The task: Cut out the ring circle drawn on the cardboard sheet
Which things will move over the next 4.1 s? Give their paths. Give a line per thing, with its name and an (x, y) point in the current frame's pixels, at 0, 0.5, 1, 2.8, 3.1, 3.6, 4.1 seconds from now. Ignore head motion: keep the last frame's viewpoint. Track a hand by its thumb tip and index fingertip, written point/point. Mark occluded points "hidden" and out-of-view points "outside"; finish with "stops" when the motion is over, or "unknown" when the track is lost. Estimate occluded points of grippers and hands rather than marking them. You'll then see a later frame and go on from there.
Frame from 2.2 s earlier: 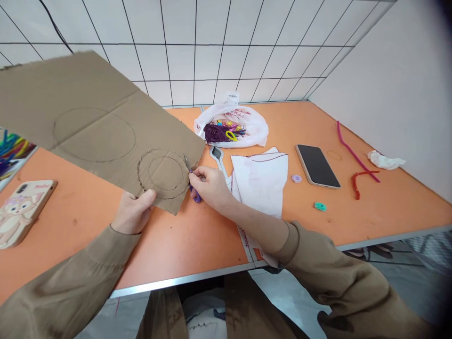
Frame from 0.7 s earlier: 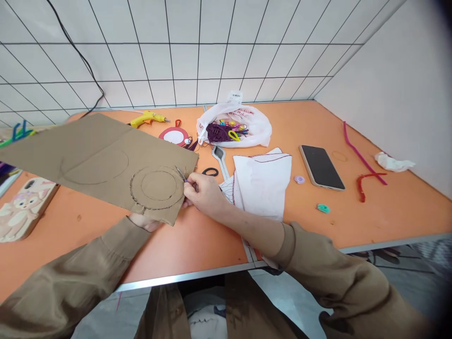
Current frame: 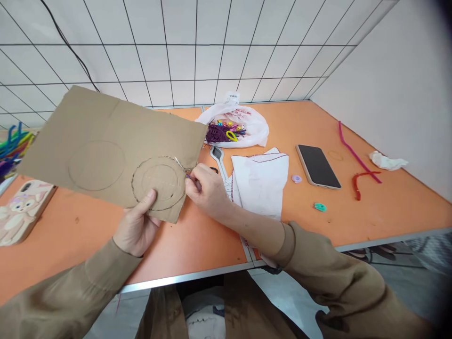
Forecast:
brown cardboard sheet with drawn circles: (117, 146) (102, 101) (103, 103) (107, 101) (106, 107) (98, 113) (123, 142)
left hand: (155, 187)/(149, 170) (161, 176)/(146, 157) (163, 176)/(146, 156) (162, 178)/(149, 160) (162, 177)/(144, 157) (153, 174)/(138, 156) (145, 171)/(142, 162)

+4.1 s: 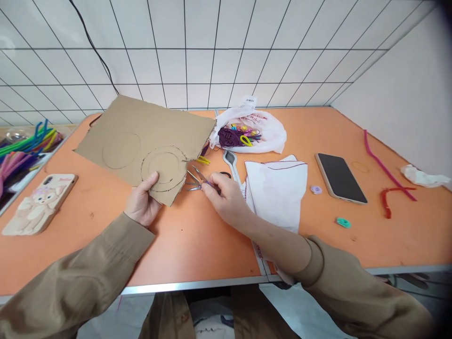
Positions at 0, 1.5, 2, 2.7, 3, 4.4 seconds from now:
brown cardboard sheet with drawn circles: (141, 141) (151, 116) (148, 109) (145, 122) (139, 142) (135, 124)
purple thread snips: (205, 182) (229, 180) (232, 177) (230, 180) (215, 185) hidden
left hand: (160, 172)/(157, 162) (175, 183)/(163, 158) (179, 187)/(169, 157) (168, 177)/(155, 156) (157, 171)/(152, 158) (180, 183)/(167, 161)
right hand: (204, 185)/(214, 193) (210, 176)/(216, 185) (210, 178)/(220, 182) (218, 168)/(216, 182) (208, 175)/(202, 184) unknown

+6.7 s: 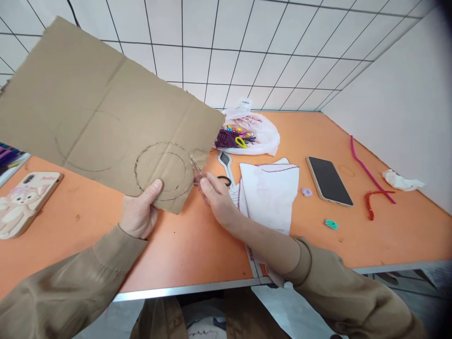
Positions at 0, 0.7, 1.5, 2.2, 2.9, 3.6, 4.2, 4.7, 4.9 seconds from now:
brown cardboard sheet with drawn circles: (114, 118) (112, 122) (116, 124) (129, 141) (146, 152) (112, 127) (124, 131) (105, 110) (99, 106)
purple thread snips: (200, 176) (200, 186) (206, 182) (203, 185) (203, 183) (198, 184) (182, 210) stops
black-handled scissors: (221, 181) (221, 181) (221, 181) (221, 181) (221, 181) (221, 181) (221, 181) (208, 187) (210, 184)
left hand: (164, 178)/(145, 155) (155, 172)/(138, 152) (154, 171)/(139, 153) (157, 173)/(148, 159) (165, 180)/(158, 166) (152, 173)/(137, 155) (156, 173)/(146, 157) (158, 169)/(141, 149) (158, 161)/(139, 142)
right hand: (200, 178)/(200, 189) (203, 173)/(194, 191) (195, 189)/(199, 185) (196, 191)/(203, 190) (201, 180)/(206, 193) (201, 179)/(198, 196) (189, 207)/(189, 210) (217, 192)/(212, 188) (219, 189)/(214, 182)

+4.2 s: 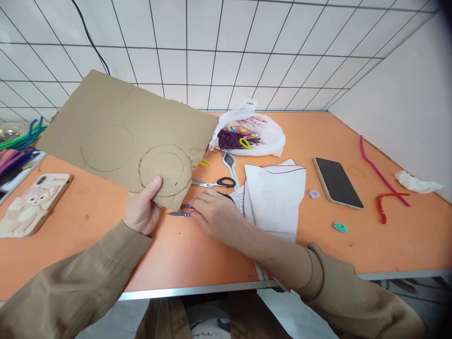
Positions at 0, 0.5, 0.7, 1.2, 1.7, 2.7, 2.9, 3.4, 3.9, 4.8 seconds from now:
brown cardboard sheet with drawn circles: (131, 134) (113, 114) (108, 111) (138, 130) (110, 127) (151, 125) (151, 124) (155, 123) (91, 101) (110, 87)
black-handled scissors: (215, 186) (212, 188) (214, 184) (212, 187) (201, 175) (195, 200) (197, 200) (199, 201) (199, 188) (209, 177)
left hand: (162, 175)/(151, 159) (164, 171)/(147, 151) (163, 163)/(145, 145) (173, 165)/(163, 151) (146, 158)/(139, 146) (167, 170)/(167, 157) (167, 169)/(165, 153) (171, 170)/(173, 158) (149, 156)/(130, 137) (172, 168)/(154, 141)
right hand: (194, 209)/(194, 211) (222, 193)/(216, 189) (223, 191)/(218, 184) (219, 192)/(215, 187) (205, 187)/(199, 177) (189, 206)/(195, 197) (188, 206)/(196, 198) (192, 208)/(190, 194) (191, 206)/(190, 193) (198, 192)/(201, 180)

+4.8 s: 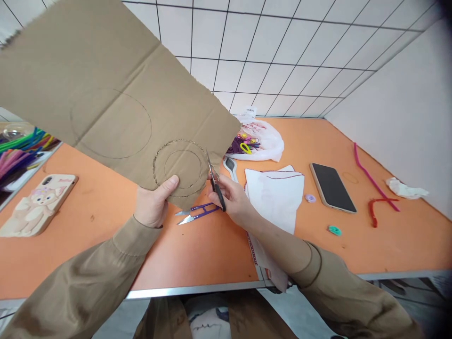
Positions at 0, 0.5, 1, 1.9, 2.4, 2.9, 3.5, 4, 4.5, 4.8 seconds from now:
brown cardboard sheet with drawn circles: (126, 97) (130, 100) (143, 110) (142, 112) (155, 122) (154, 117) (151, 114) (156, 116) (161, 123) (156, 121)
left hand: (180, 173)/(162, 146) (180, 174)/(163, 145) (181, 175)/(166, 148) (181, 175)/(165, 148) (180, 177)/(168, 153) (182, 178)/(171, 154) (181, 176)/(170, 151) (181, 177)/(169, 153) stops
right hand: (203, 195)/(205, 184) (210, 192)/(207, 184) (210, 195)/(209, 186) (207, 194)/(210, 190) (205, 198)/(211, 192) (209, 195)/(212, 192) (205, 193)/(210, 193) (207, 195)/(209, 191) (210, 192)/(212, 194) (205, 191)/(213, 194)

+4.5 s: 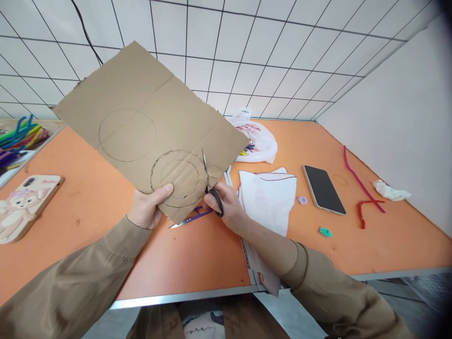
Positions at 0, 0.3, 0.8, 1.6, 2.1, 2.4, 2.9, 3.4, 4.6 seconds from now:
brown cardboard sheet with drawn circles: (152, 122) (146, 120) (145, 115) (95, 85) (184, 148) (178, 145) (173, 151) (174, 157) (170, 161)
black-handled scissors: (209, 184) (207, 182) (204, 184) (189, 204) (188, 220) (177, 223) stops
left hand: (175, 182)/(166, 158) (172, 182)/(163, 156) (171, 180)/(160, 155) (136, 161)/(110, 129) (175, 183)/(178, 167) (175, 184)/(173, 163) (173, 185)/(173, 163) (174, 186)/(175, 167) (175, 189)/(175, 170)
right hand: (202, 195)/(205, 197) (198, 194)/(206, 197) (192, 197)/(199, 194) (195, 214)/(194, 196) (190, 229)/(198, 224) (189, 234)/(192, 238) (213, 184)/(207, 187) (212, 182)/(211, 193) (201, 192)/(209, 198)

